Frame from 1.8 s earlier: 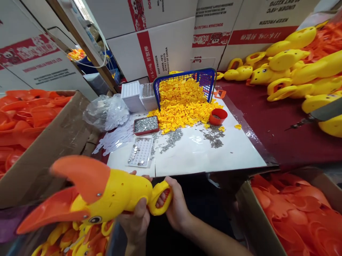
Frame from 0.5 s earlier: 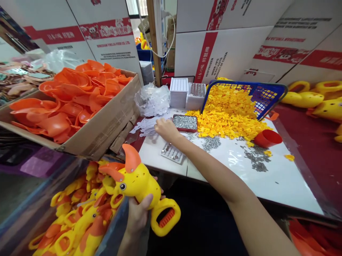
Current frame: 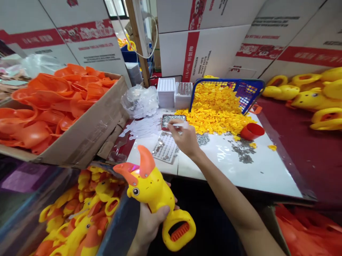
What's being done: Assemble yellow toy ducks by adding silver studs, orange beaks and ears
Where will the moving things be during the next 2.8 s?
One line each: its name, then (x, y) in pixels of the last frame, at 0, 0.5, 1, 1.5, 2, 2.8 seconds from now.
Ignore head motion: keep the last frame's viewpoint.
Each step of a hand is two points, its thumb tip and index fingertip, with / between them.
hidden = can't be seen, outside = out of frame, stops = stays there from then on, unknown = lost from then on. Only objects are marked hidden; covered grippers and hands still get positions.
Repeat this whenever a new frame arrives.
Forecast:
yellow toy duck with orange beak: (155, 192) (215, 191) (213, 191) (214, 189) (215, 190) (212, 192)
white plastic pull tab: (180, 125) (260, 179) (255, 204) (243, 211) (243, 207) (237, 209)
left hand: (170, 204)/(165, 185) (231, 202)/(209, 178) (226, 200)/(208, 176) (229, 200)/(210, 173) (227, 199)/(211, 174) (227, 202)/(209, 176)
right hand: (169, 125)/(166, 127) (237, 168)/(231, 168) (234, 181)/(226, 175) (232, 185)/(221, 178) (235, 185)/(222, 180) (230, 183)/(224, 182)

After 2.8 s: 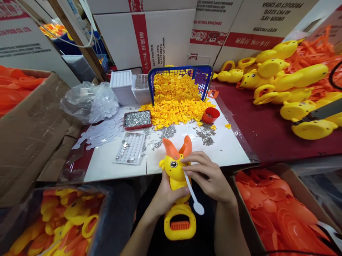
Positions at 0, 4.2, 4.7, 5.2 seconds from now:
yellow toy duck without beak: (314, 129) (192, 198) (170, 207) (156, 212)
right hand: (188, 170)/(181, 171) (174, 175)/(174, 173) (176, 137)/(173, 140) (137, 145)/(135, 148)

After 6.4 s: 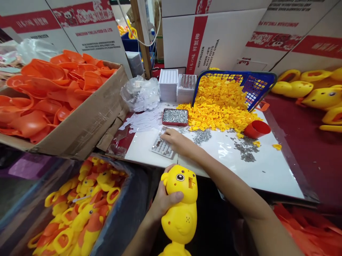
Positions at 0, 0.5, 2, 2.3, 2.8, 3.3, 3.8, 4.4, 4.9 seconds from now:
yellow toy duck without beak: (180, 208) (181, 206) (177, 205) (177, 206) (171, 203) (171, 203) (184, 203) (190, 208) (187, 209)
silver button batteries: hidden hidden hidden hidden hidden (158, 139) (191, 171) (197, 178) (199, 181)
left hand: (183, 193)/(174, 162) (185, 191)/(175, 163) (180, 193)/(168, 164) (180, 192)/(167, 164) (170, 186)/(163, 165) (170, 184)/(162, 166) (183, 181)/(176, 166) (192, 188)/(175, 163) (187, 191)/(171, 163)
right hand: (166, 139)/(162, 143) (163, 139)/(162, 144) (166, 144)/(163, 145) (166, 143)/(165, 146) (162, 141)/(162, 145) (162, 138)/(160, 142) (196, 173)/(189, 172) (204, 179)/(193, 184) (200, 182)/(197, 183)

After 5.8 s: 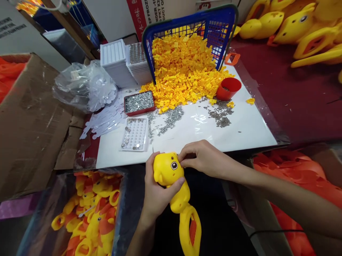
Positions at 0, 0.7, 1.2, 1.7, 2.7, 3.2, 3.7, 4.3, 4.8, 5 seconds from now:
yellow toy duck without beak: (176, 190) (182, 190) (178, 189) (166, 192) (179, 191) (177, 191) (176, 192) (177, 192) (185, 170) (186, 163)
silver button batteries: hidden hidden (182, 162) (169, 163) hidden hidden hidden hidden hidden hidden
left hand: (180, 176)/(158, 154) (185, 175)/(165, 156) (179, 175)/(159, 154) (155, 172)/(160, 153) (180, 176)/(163, 153) (176, 177)/(162, 152) (178, 181)/(164, 154) (183, 183)/(165, 155) (166, 159)/(167, 147) (162, 146)/(168, 157)
right hand: (181, 163)/(177, 166) (186, 162)/(181, 167) (183, 167)/(179, 171) (177, 158)/(171, 163) (187, 162)/(186, 172) (185, 161)/(182, 173) (186, 167)/(185, 177) (187, 165)/(177, 163) (184, 151)/(177, 134) (187, 143)/(179, 129)

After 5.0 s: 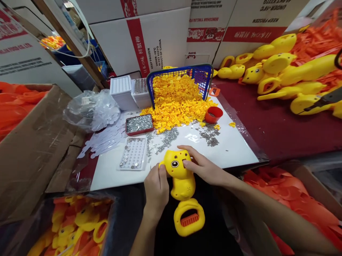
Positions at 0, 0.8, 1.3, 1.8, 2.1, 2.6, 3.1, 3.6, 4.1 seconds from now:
yellow toy duck without beak: (182, 181) (181, 175) (180, 173) (184, 176) (182, 175) (181, 175) (187, 175) stops
small yellow battery cover: hidden hidden (197, 128) (179, 154) hidden hidden hidden hidden hidden
small metal screw: hidden hidden hidden hidden hidden hidden hidden (192, 125) (188, 136)
left hand: (160, 164)/(165, 176) (161, 155)/(164, 170) (161, 156)/(157, 151) (184, 165)/(177, 147) (164, 160)/(164, 153) (161, 152)/(163, 165) (182, 162)/(186, 153) (184, 159)/(186, 155) (184, 159)/(184, 154)
right hand: (182, 161)/(175, 148) (189, 135)/(188, 134) (196, 130)/(192, 130) (185, 166)/(174, 157) (189, 172)/(180, 156) (189, 168)/(180, 156) (195, 129)/(190, 129) (192, 128)/(191, 130) (188, 135)/(188, 137)

